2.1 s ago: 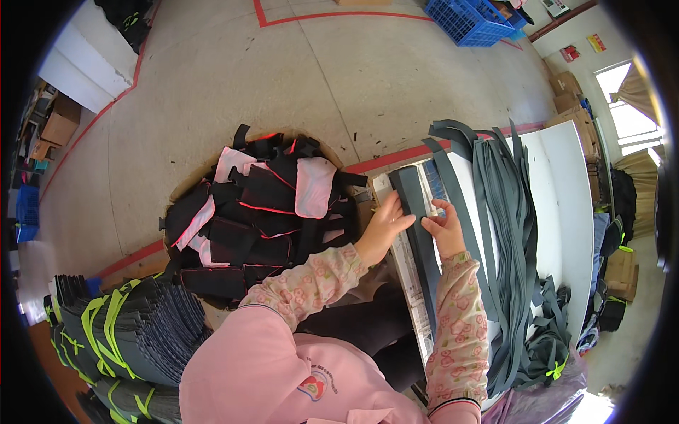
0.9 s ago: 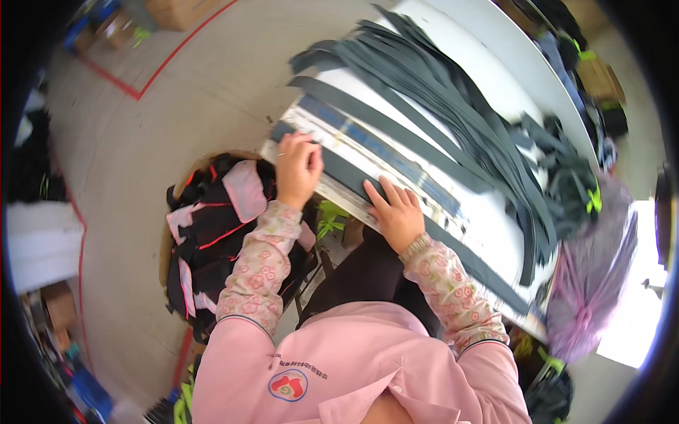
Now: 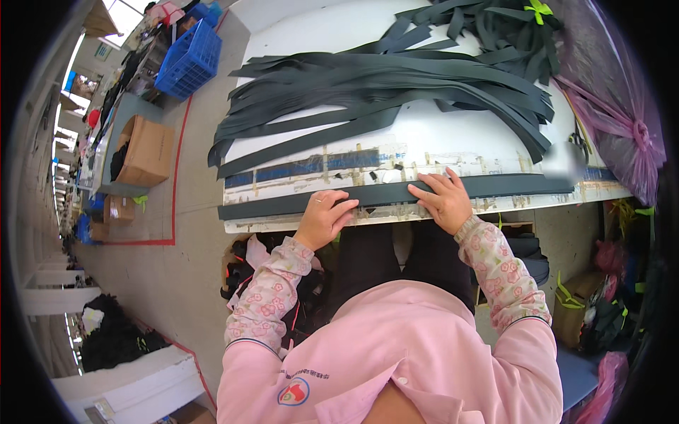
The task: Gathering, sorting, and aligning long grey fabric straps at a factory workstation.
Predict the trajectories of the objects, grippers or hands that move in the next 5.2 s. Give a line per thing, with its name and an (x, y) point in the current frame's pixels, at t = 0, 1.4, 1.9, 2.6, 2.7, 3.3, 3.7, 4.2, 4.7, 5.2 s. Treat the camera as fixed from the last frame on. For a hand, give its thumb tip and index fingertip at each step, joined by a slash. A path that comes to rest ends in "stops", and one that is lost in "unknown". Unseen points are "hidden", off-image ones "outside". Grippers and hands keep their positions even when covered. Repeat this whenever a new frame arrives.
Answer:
single grey fabric strap: (387, 194) (456, 181) (452, 173) (451, 183) (456, 185) (440, 317) (475, 327) (508, 267) hidden hidden
left hand: (351, 217)/(355, 205) (333, 207)/(333, 201) (321, 193)/(321, 179) (329, 199)/(328, 178) (330, 204)/(328, 177) (296, 231)/(299, 196) (522, 340)/(535, 279) (447, 231)/(448, 214) (371, 217)/(375, 210) (319, 207)/(319, 203)
right hand: (421, 205)/(410, 189) (533, 174)/(543, 170) (569, 150)/(581, 142) (592, 145)/(595, 143) (609, 156)/(611, 153) (545, 317)/(555, 292) (437, 346)/(428, 326) (512, 277)/(509, 271) (476, 176)/(474, 172) (470, 253)/(468, 249)

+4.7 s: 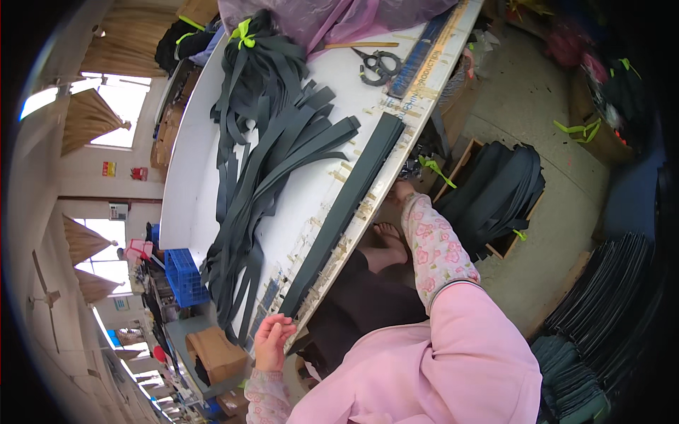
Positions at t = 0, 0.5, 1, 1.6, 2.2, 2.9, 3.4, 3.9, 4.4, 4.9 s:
stack of grey fabric straps: (342, 212) (342, 212) (342, 212) (342, 212) (342, 212) (342, 212) (342, 212) (342, 212) (342, 212) (307, 274)
small white chalk piece: hidden hidden (291, 270) (310, 259) (294, 303) (297, 309) (299, 295) (328, 255) (326, 263) (308, 290)
left hand: (277, 325)/(282, 317) (279, 326)/(277, 323) (299, 317)/(293, 311) (302, 311)/(300, 310) (300, 314)/(296, 312) (299, 315)/(295, 314) (299, 314)/(295, 313) (300, 316)/(295, 315) (299, 317)/(294, 316) (293, 317)/(288, 316)
right hand: (386, 179)/(383, 176) (406, 265)/(402, 263) (293, 272)/(290, 269) (316, 262)/(311, 258) (295, 305)/(293, 299) (297, 309)/(296, 305) (300, 297)/(298, 291) (329, 255)/(329, 250) (328, 262)/(327, 260) (310, 291)/(305, 284)

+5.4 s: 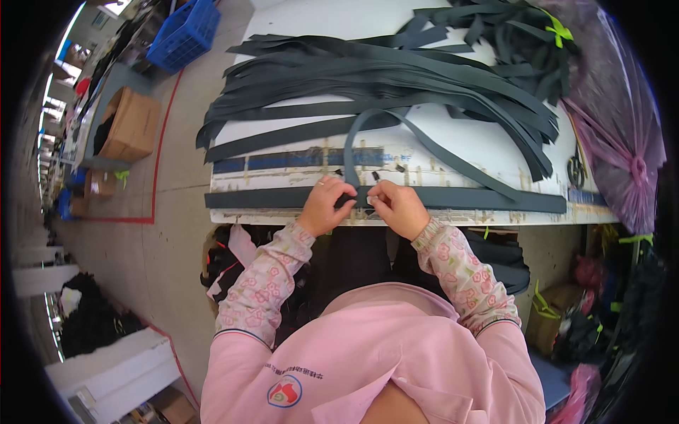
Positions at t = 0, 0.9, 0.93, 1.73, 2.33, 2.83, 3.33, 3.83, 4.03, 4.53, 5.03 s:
stack of grey fabric straps: (364, 196) (383, 196) (385, 196) (365, 198) (381, 197) (381, 195) (374, 193) (371, 194) (368, 194) (383, 195) (379, 195)
small white chalk piece: (370, 200) (451, 204) (451, 204) (365, 204) (433, 195) (448, 207) (392, 206) (363, 206) (359, 204) (453, 203) (452, 196)
left hand: (353, 203)/(351, 195) (352, 213)/(346, 199) (352, 213)/(346, 199) (348, 199)/(352, 190) (353, 206)/(352, 193) (351, 211)/(345, 193) (339, 200)/(343, 186) (354, 204)/(357, 192) (353, 205)/(355, 192) stops
right hand: (372, 203)/(372, 197) (458, 204)/(459, 203) (457, 205)/(458, 203) (371, 206)/(370, 197) (435, 196)/(433, 193) (453, 207)/(453, 203) (393, 212)/(386, 186) (367, 204)/(368, 201) (365, 205)/(363, 201) (457, 203)/(458, 201) (452, 200)/(450, 195)

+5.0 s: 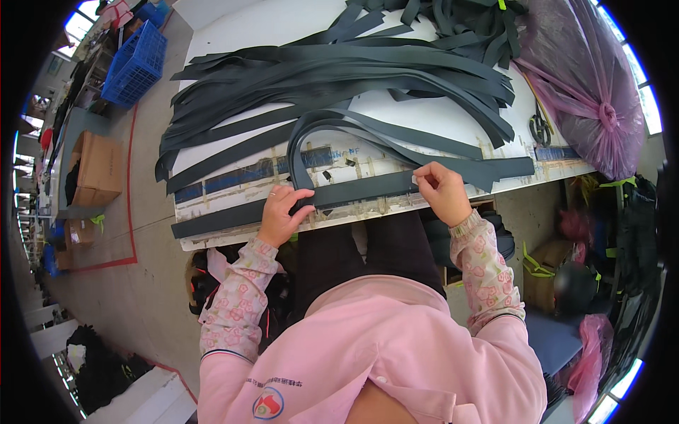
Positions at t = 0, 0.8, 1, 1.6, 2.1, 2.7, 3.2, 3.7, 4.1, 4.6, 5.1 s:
stack of grey fabric straps: (346, 191) (322, 194) (332, 194) (349, 191) (333, 192) (323, 194) (343, 191) (347, 191) (335, 192) (326, 192) (342, 191)
small white chalk piece: (415, 179) (325, 209) (361, 192) (415, 190) (359, 183) (325, 207) (416, 187) (417, 183) (354, 176) (323, 204) (421, 184)
left hand: (313, 210)/(310, 195) (316, 204)/(315, 192) (316, 205)/(316, 193) (318, 212)/(311, 195) (313, 199)/(316, 191) (316, 205)/(318, 191) (317, 212)/(314, 193) (316, 211)/(313, 193) (312, 203)/(323, 188) (315, 204)/(322, 184) (316, 210)/(317, 189)
right hand: (415, 184)/(413, 179) (329, 206)/(327, 202) (366, 191)/(364, 188) (420, 187)/(418, 184) (356, 201)/(350, 186) (330, 204)/(329, 201) (423, 184)/(421, 183) (418, 185)/(416, 182) (358, 182)/(355, 168) (327, 203)/(325, 198) (424, 183)/(422, 181)

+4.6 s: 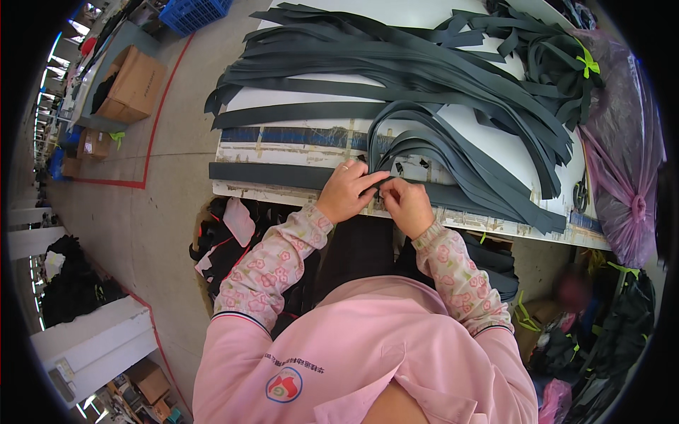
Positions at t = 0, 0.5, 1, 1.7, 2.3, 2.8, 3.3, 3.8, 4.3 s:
stack of grey fabric straps: (389, 182) (405, 187) (412, 189) (388, 183) (395, 187) (410, 188) (415, 188) (394, 185) (389, 181)
small white chalk piece: (382, 193) (475, 206) (467, 207) (390, 193) (412, 192) (468, 207) (474, 203) (396, 180) (383, 196)
right hand: (386, 193)/(385, 188) (478, 206)/(476, 204) (472, 208)/(470, 206) (394, 194)/(393, 185) (417, 194)/(415, 190) (473, 208)/(472, 207) (475, 205)/(473, 202) (401, 182)/(403, 169) (387, 198)/(387, 196)

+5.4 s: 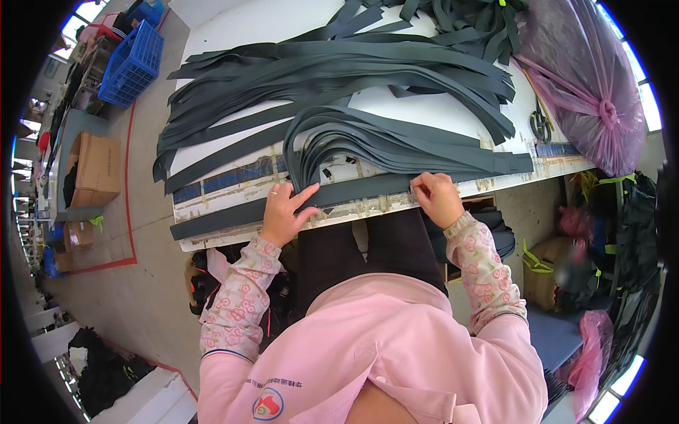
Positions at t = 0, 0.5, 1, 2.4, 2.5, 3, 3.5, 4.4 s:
stack of grey fabric straps: (346, 189) (338, 188) (325, 188) (347, 186) (346, 187) (329, 183) (325, 187) (326, 190)
small white chalk piece: (414, 189) (374, 210) (322, 204) (361, 222) (355, 196) (336, 193) (329, 199) (331, 205)
left hand: (317, 212)/(318, 187) (309, 203)/(322, 187) (312, 203)/(322, 183) (306, 205)/(315, 187) (304, 205)/(315, 189) (316, 203)/(325, 183) stops
right hand: (418, 189)/(417, 186) (374, 214)/(365, 194) (326, 204)/(326, 199) (371, 216)/(363, 203) (359, 203)/(351, 183) (338, 201)/(333, 189) (332, 200)/(331, 194) (337, 201)/(338, 196)

